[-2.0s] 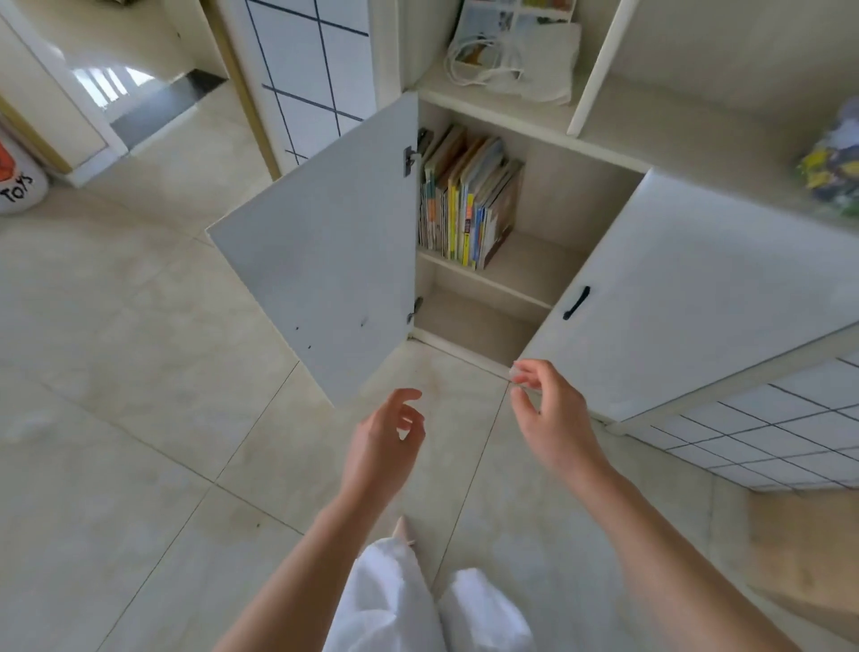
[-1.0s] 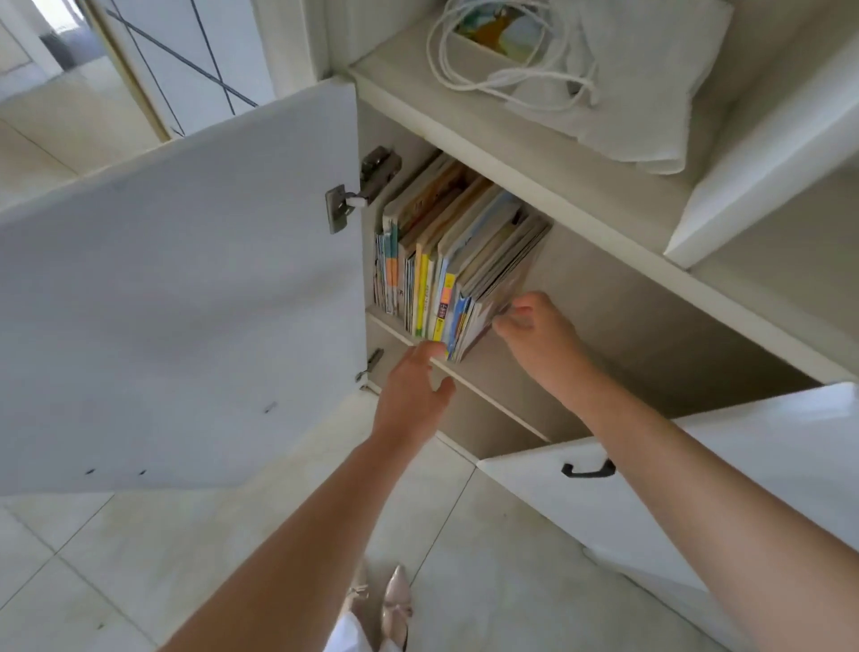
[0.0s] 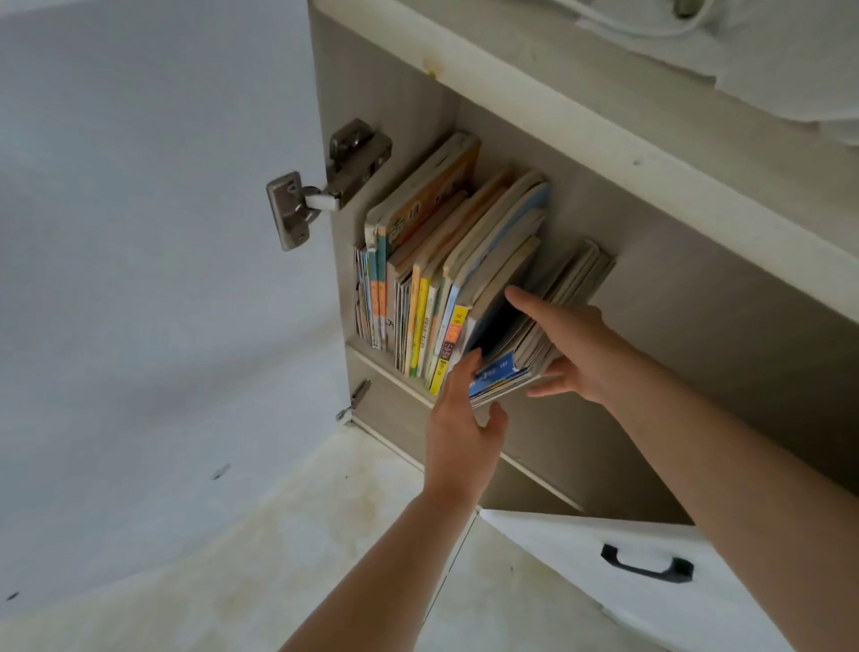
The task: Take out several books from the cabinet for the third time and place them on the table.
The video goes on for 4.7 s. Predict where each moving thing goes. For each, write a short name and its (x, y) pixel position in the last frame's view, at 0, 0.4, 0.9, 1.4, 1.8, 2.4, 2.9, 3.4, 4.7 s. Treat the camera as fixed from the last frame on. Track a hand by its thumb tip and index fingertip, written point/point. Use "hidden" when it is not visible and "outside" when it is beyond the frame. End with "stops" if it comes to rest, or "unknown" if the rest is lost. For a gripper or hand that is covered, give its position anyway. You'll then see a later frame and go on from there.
stack of books with brown frog cover: (542, 323) (531, 323) (542, 322) (508, 396) (469, 418) (435, 461) (441, 463) outside hidden
left hand: (498, 404)/(477, 346) (493, 399)/(466, 340) (512, 391)/(486, 342) (483, 469)/(461, 416) (431, 470)/(424, 425) unknown
right hand: (499, 297)/(541, 316) (500, 324)/(518, 315) (506, 314)/(545, 306) (476, 395)/(507, 391) (553, 432)/(559, 394) (506, 456)/(487, 397) (519, 500)/(501, 420) outside unknown

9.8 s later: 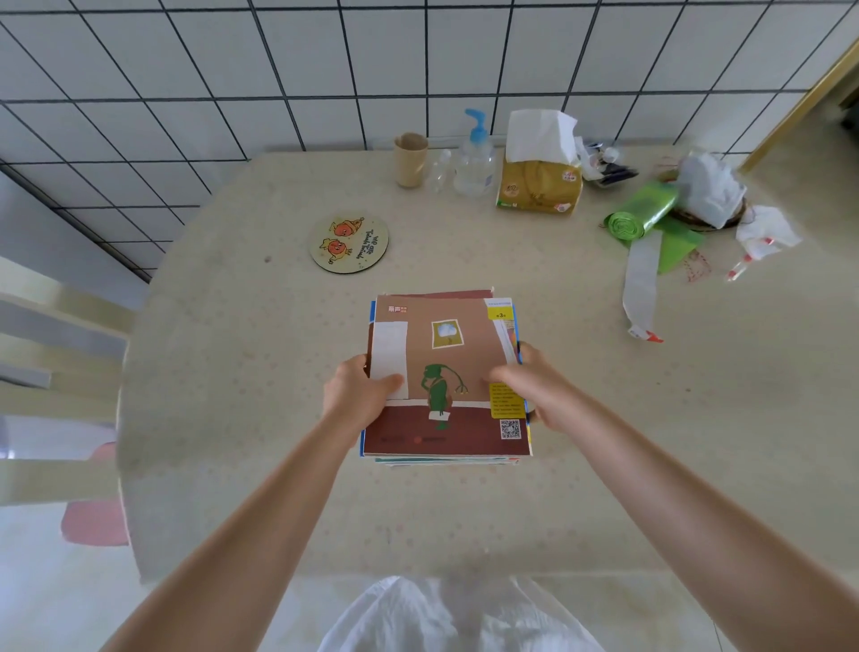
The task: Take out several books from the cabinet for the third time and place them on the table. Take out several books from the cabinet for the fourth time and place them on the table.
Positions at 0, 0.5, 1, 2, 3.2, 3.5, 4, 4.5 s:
left hand: (395, 374)/(388, 365) (388, 380)/(366, 356) (461, 413)/(471, 364) outside unknown
right hand: (486, 374)/(491, 357) (503, 387)/(505, 357) (546, 447)/(572, 415) outside unknown

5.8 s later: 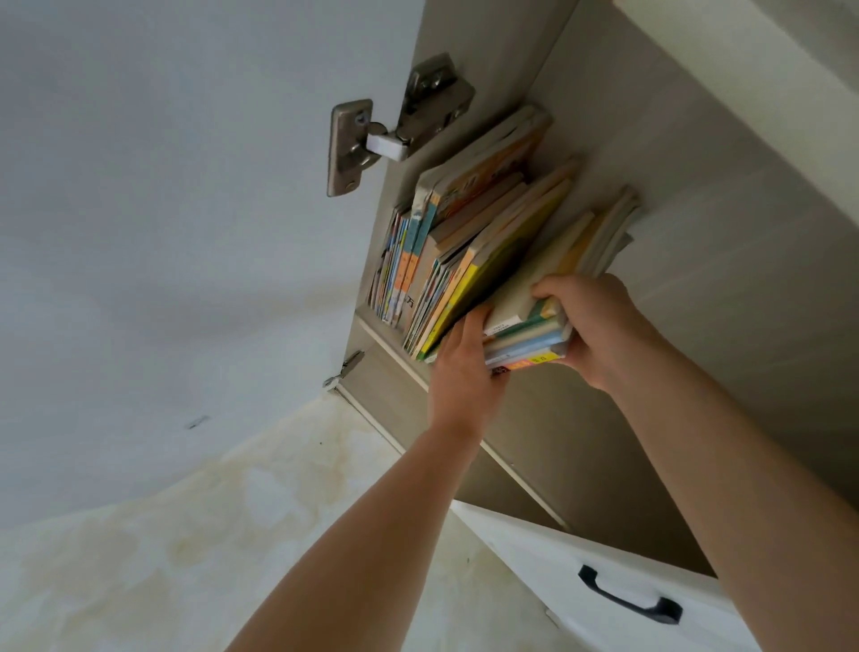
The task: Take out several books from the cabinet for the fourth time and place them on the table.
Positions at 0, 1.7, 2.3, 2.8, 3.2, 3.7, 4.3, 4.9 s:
stack of books with yellow cartoon girl cover: (557, 286) (434, 403) (392, 503) outside hidden hidden hidden hidden
left hand: (512, 364)/(491, 308) (365, 455)/(347, 403) outside unknown
right hand: (527, 299)/(540, 296) (467, 428)/(478, 390) outside/(498, 602) unknown

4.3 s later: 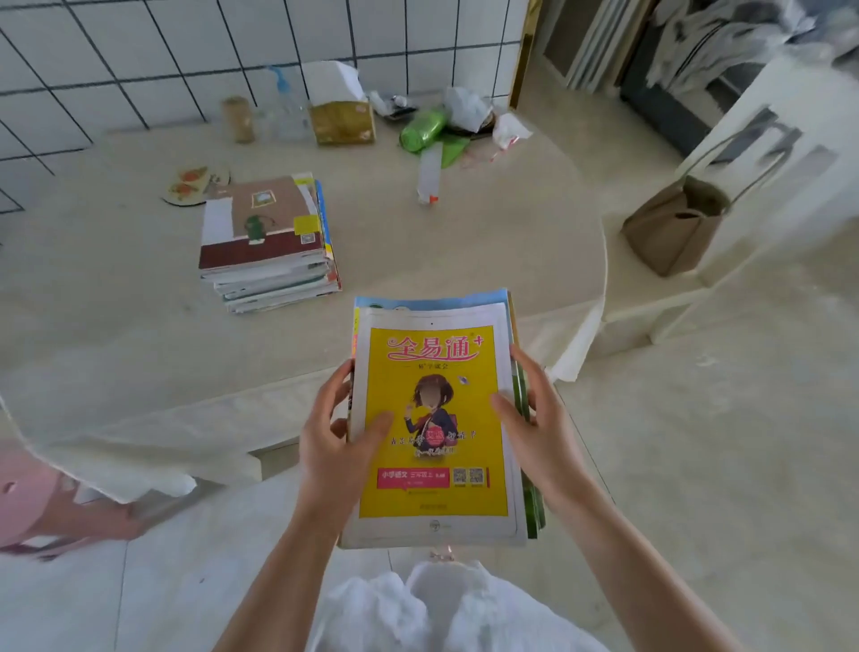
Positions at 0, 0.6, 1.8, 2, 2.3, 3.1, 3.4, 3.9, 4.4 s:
stack of books with yellow cartoon girl cover: (436, 421) (391, 238) (409, 216) (409, 221) (407, 208) (393, 197) (391, 204) (388, 202) (388, 191)
left hand: (387, 407)/(355, 360) (365, 264)/(334, 233) (379, 260)/(369, 253) (384, 273)/(381, 250) (390, 263)/(376, 244) (377, 230)/(362, 227) (376, 233)/(352, 236) (369, 238)/(350, 236) (376, 226)/(364, 214)
right hand: (493, 393)/(504, 348) (432, 260)/(440, 249) (438, 258)/(446, 242) (442, 262)/(438, 251) (441, 258)/(439, 237) (417, 219)/(424, 215) (413, 224)/(422, 223) (414, 225)/(420, 216) (430, 222)/(429, 217)

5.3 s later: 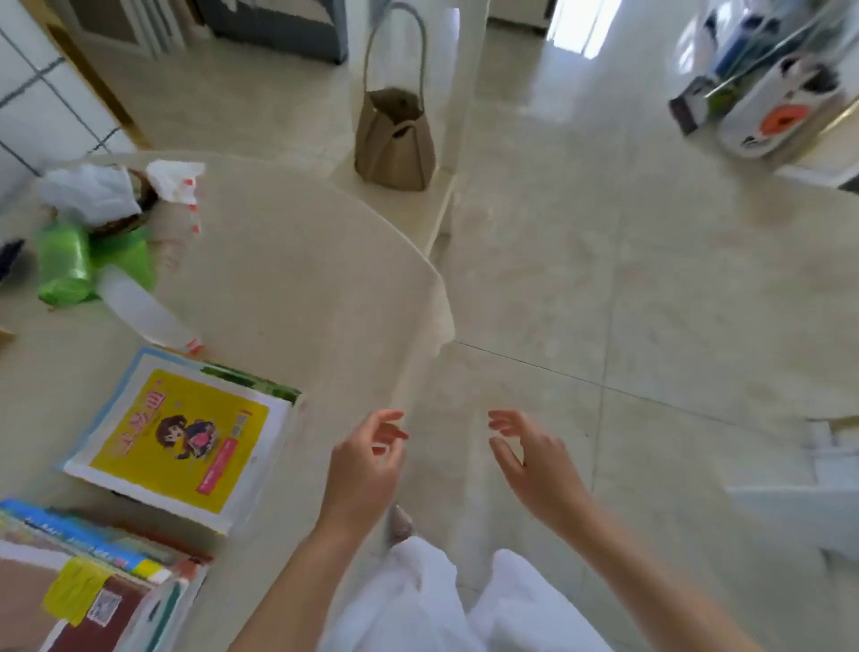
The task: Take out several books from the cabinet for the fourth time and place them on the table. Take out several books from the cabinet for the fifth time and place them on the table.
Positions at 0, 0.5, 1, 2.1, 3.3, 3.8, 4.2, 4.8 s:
left hand: (396, 444)/(406, 419) (770, 607)/(800, 589) outside outside outside outside outside outside
right hand: (493, 440)/(488, 417) outside outside outside outside outside outside outside

